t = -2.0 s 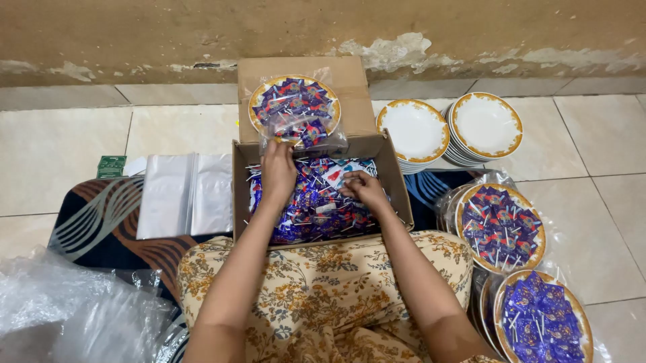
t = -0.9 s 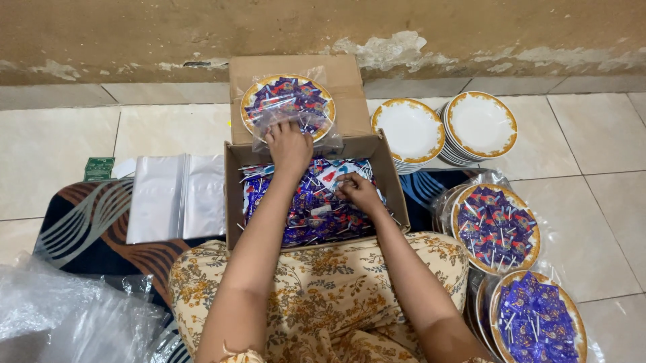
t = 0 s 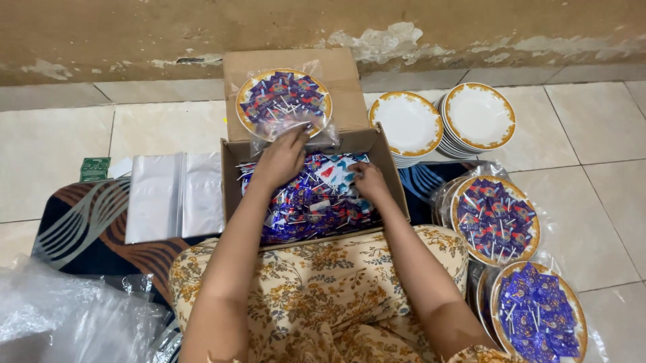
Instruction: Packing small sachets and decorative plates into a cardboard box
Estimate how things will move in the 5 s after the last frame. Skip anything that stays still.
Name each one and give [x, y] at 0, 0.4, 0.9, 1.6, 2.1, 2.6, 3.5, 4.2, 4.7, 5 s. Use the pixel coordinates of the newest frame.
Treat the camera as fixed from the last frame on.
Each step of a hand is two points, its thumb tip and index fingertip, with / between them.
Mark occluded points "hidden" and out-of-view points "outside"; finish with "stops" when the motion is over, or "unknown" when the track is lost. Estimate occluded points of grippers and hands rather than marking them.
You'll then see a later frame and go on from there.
purple lollipop sachet: hidden hidden hidden hidden [322, 183] [292, 152] [286, 134] hidden hidden hidden
purple lollipop sachet: hidden hidden hidden hidden hidden hidden hidden hidden [333, 176] [302, 160]
left hand: [302, 153]/[307, 137] [300, 191]/[302, 187] [296, 199]/[296, 195] [290, 195]/[292, 194] [307, 195]/[308, 182] [278, 159]/[280, 156] [297, 149]/[291, 131] [295, 160]/[293, 140] [323, 184]/[323, 179] [290, 162]/[290, 157]
right hand: [354, 178]/[347, 169] [353, 187]/[351, 180] [350, 188]/[346, 184] [366, 170]/[361, 167] [336, 181]/[338, 175] [340, 176]/[338, 170] [349, 185]/[346, 177] [355, 178]/[356, 170] [342, 182]/[343, 167] [337, 184]/[338, 169]

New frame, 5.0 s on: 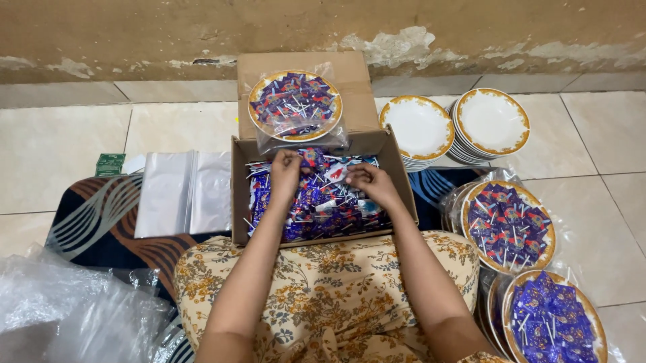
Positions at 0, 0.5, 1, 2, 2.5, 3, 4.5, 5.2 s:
purple lollipop sachet: [311, 158] [305, 131] [302, 127] [300, 127] hidden hidden hidden hidden
purple lollipop sachet: hidden hidden hidden [343, 164] [292, 132] [295, 123] hidden hidden
purple lollipop sachet: hidden hidden hidden hidden hidden hidden [325, 200] [315, 178]
left hand: [299, 159]/[299, 155] [300, 144]/[300, 130] [314, 149]/[304, 129] [330, 165]/[333, 158] [296, 150]/[284, 133] [316, 140]/[303, 122] [325, 211]/[323, 203] [311, 178]/[311, 178]
right hand: [346, 183]/[347, 168] [346, 188]/[344, 176] [344, 188]/[345, 177] [359, 166]/[361, 159] [357, 168]/[357, 161] [356, 168]/[355, 162] [369, 178]/[372, 168] [363, 176]/[366, 167]

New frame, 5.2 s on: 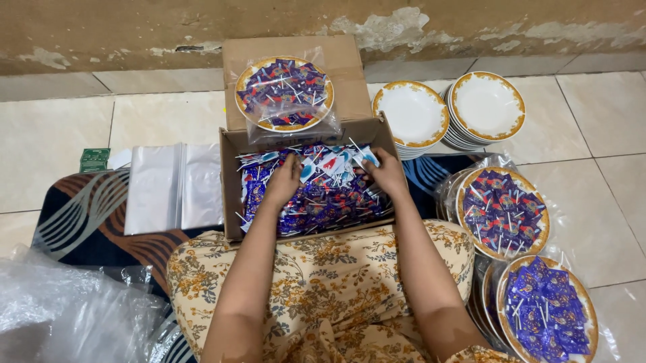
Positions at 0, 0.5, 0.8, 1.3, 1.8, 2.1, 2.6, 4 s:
purple lollipop sachet: [307, 169] [291, 156] [283, 124] [286, 116] hidden hidden hidden hidden
left hand: [302, 169]/[302, 169] [298, 158]/[294, 153] [280, 137]/[281, 132] [310, 130]/[296, 110] [309, 135]/[293, 115] [310, 167]/[311, 158] [279, 150]/[280, 153] [315, 130]/[310, 110]
right hand: [356, 167]/[359, 157] [353, 167]/[354, 158] [354, 167]/[355, 157] [355, 168]/[355, 158] [356, 169]/[355, 158] [347, 173]/[345, 164] [343, 172]/[343, 163] [354, 167]/[353, 164]

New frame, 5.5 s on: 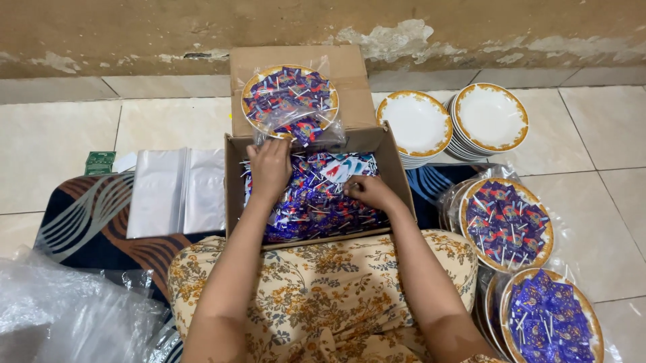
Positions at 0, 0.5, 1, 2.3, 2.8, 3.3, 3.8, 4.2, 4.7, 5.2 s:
purple lollipop sachet: [305, 131] [301, 122] [301, 116] hidden hidden hidden hidden hidden hidden hidden
purple lollipop sachet: hidden hidden hidden [334, 171] [294, 132] [294, 122] hidden hidden hidden hidden
left hand: [288, 146]/[290, 143] [306, 132]/[302, 135] [315, 129]/[311, 116] [327, 176]/[328, 172] [291, 150]/[289, 135] [306, 155]/[307, 129] [263, 157]/[256, 139] [240, 139]/[248, 126] [255, 152]/[254, 143] [265, 158]/[257, 163]
right hand: [345, 193]/[343, 187] [345, 194]/[345, 188] [346, 192]/[345, 188] [352, 179]/[350, 173] [350, 181]/[349, 175] [350, 181]/[348, 175] [349, 161]/[347, 145] [345, 135]/[341, 124] [342, 129]/[339, 121] [330, 152]/[337, 146]

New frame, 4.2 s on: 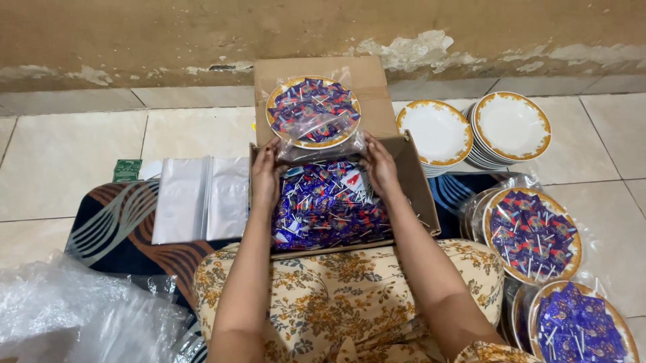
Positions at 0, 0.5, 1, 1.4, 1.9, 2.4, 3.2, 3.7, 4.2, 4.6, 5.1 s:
clear plastic bag: [315, 116] [315, 117] [316, 125] [317, 128] [319, 130] [320, 132] [320, 137] [322, 142] stops
left hand: [269, 149]/[276, 136] [281, 161]/[281, 152] [290, 167]/[282, 171] [276, 179]/[271, 172] [276, 176]/[278, 168] [302, 193]/[293, 184] [281, 193]/[281, 187] [291, 208]/[290, 199] [304, 220]/[308, 207] [291, 210]/[291, 207] [298, 234]/[300, 231]
right hand: [370, 144]/[365, 134] [367, 138]/[364, 130] [354, 161]/[361, 155] [372, 153]/[378, 156] [384, 159]/[375, 151] [360, 173]/[368, 166] [383, 173]/[386, 177] [379, 185]/[381, 177] [373, 190]/[373, 183] [386, 184]/[388, 184] [368, 206]/[365, 201]

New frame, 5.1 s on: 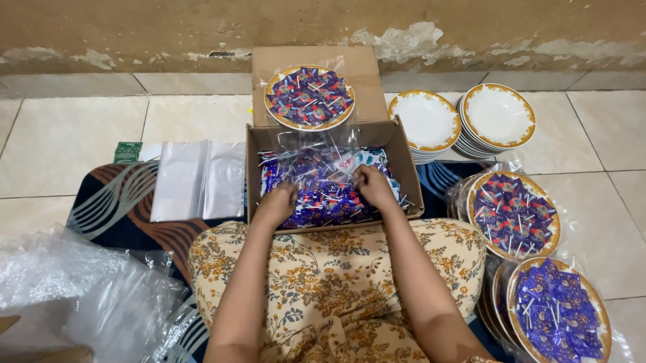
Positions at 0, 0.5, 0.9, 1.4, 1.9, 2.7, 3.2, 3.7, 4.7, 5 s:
left hand: [292, 208]/[293, 205] [301, 181]/[292, 176] [301, 179]/[287, 161] [295, 195]/[287, 191] [296, 194]/[289, 186] [290, 189]/[289, 183] [298, 199]/[288, 198] [296, 185]/[294, 175] [298, 200]/[295, 194] [298, 213]/[299, 203]
right hand: [359, 183]/[355, 179] [384, 167]/[384, 161] [361, 181]/[358, 181] [363, 185]/[368, 186] [366, 175]/[367, 177] [358, 190]/[362, 173] [361, 187]/[364, 169] [383, 165]/[384, 162] [367, 184]/[363, 180] [368, 176]/[367, 177]

